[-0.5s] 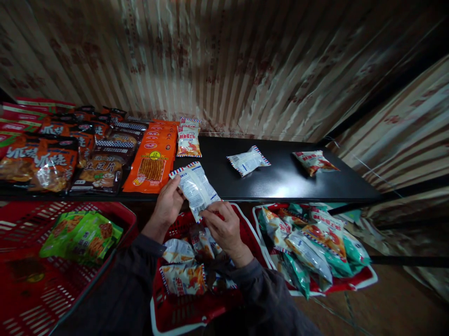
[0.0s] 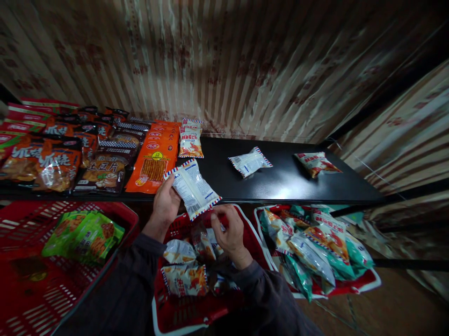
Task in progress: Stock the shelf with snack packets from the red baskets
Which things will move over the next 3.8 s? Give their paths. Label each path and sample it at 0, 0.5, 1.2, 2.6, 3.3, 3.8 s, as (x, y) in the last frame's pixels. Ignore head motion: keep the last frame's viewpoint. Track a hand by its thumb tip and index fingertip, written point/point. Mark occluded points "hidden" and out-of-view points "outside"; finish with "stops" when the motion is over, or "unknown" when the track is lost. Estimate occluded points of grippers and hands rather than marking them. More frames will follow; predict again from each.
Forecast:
white snack packet with striped edges: (193, 189) (198, 190) (197, 200) (208, 188) (201, 186) (203, 188)
left hand: (175, 174)/(179, 171) (181, 177)/(184, 175) (186, 181)/(182, 179) (192, 183)/(192, 179) (198, 185)/(193, 177) (201, 185)/(197, 179)
right hand: (215, 215)/(211, 214) (218, 204)/(217, 205) (220, 207)/(219, 210) (232, 198)/(232, 203) (221, 204)/(230, 190) (204, 217)/(208, 199)

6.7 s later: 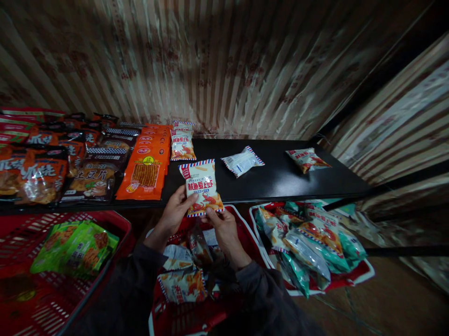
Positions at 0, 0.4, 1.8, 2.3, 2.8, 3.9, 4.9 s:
white snack packet with striped edges: (201, 188) (196, 187) (195, 167) (186, 153) (183, 148) stops
right hand: (206, 208)/(206, 208) (219, 203)/(212, 202) (207, 183)/(208, 184) (197, 163)/(198, 166) (196, 159)/(196, 163) (196, 164)/(195, 165) (195, 164)/(195, 156)

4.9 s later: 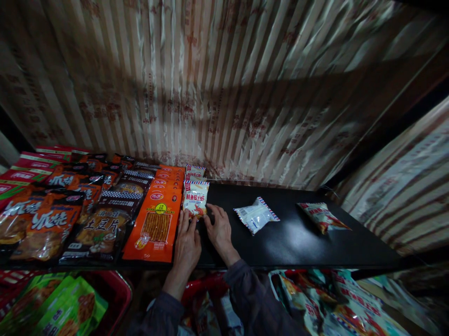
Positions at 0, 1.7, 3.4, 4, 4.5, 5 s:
white snack packet with striped edges: (206, 317) (202, 320) outside (225, 304) (216, 276) (209, 257)
left hand: (194, 231)/(197, 216) outside (212, 304)/(216, 309) (220, 282)/(216, 284) (208, 257)/(200, 260) (196, 246)/(192, 250)
right hand: (208, 216)/(207, 206) (221, 331)/(216, 321) (211, 334)/(207, 318) (238, 294)/(231, 282) (243, 299)/(230, 275) (231, 299)/(226, 285)

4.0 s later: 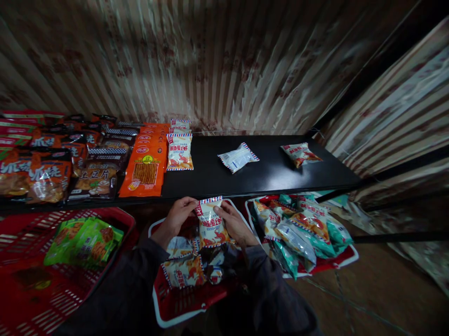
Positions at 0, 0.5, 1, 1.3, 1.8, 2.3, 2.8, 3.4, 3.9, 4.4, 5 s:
white snack packet with striped edges: (211, 222) (204, 206) (198, 195) (199, 191) (197, 191) (194, 191) (194, 192) (199, 186) stops
left hand: (201, 203)/(199, 206) (189, 187)/(185, 191) (178, 180)/(177, 185) (187, 184)/(187, 184) (193, 187)/(189, 182) (190, 185)/(187, 181) (190, 185)/(187, 181) (194, 189)/(193, 181) (199, 194)/(191, 180) (197, 193)/(193, 182) (201, 196)/(197, 184)
right hand: (214, 209)/(211, 204) (217, 210)/(210, 200) (208, 212)/(207, 206) (208, 209)/(209, 204) (205, 209)/(205, 203) (211, 205)/(211, 205) (214, 203)/(217, 209) stops

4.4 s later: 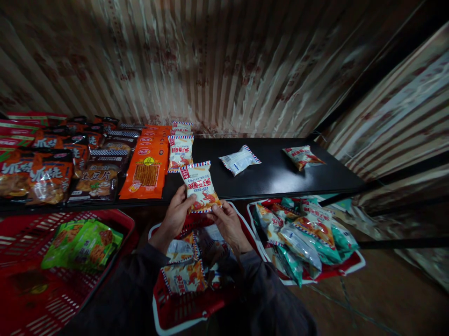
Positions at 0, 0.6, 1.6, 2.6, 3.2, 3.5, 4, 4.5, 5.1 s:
white snack packet with striped edges: (201, 188) (203, 188) (203, 187) (204, 192) (197, 194) (190, 190) (191, 195) (193, 194) (195, 198)
left hand: (199, 195)/(194, 184) (203, 198)/(198, 186) (206, 201)/(201, 187) (199, 204)/(198, 183) (192, 186)/(192, 183) (183, 182)/(183, 179) (181, 183)/(182, 180) (183, 184)/(184, 184) (180, 183)/(180, 184)
right hand: (214, 207)/(216, 207) (216, 205)/(219, 207) (215, 206)/(219, 201) (210, 216)/(203, 216) (202, 217)/(195, 217) (204, 220)/(197, 214) (209, 210)/(208, 203) (212, 208)/(211, 201) (214, 206)/(217, 209)

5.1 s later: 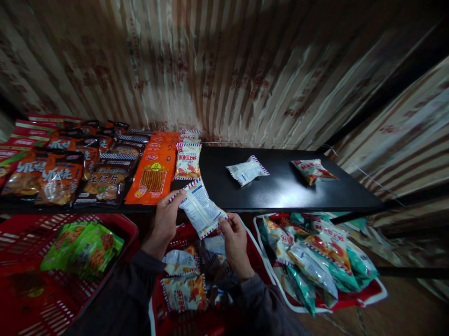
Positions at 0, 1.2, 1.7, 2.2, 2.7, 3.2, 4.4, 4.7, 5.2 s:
white snack packet with striped edges: (201, 208) (204, 202) (202, 202) (202, 202) (201, 201) (200, 203) (228, 197) (217, 198) (214, 200)
left hand: (187, 192)/(187, 193) (198, 197)/(198, 194) (198, 196)/(197, 191) (198, 195)/(197, 191) (197, 194)/(195, 190) (198, 195)/(197, 191) (211, 206)/(210, 199) (214, 207)/(209, 199) (211, 206)/(205, 198)
right hand: (220, 217)/(223, 221) (225, 215)/(228, 217) (222, 216)/(223, 217) (221, 216)/(222, 217) (220, 215)/(222, 216) (221, 228)/(210, 217) (234, 213)/(232, 212) (228, 214)/(223, 214) (222, 216)/(220, 212)

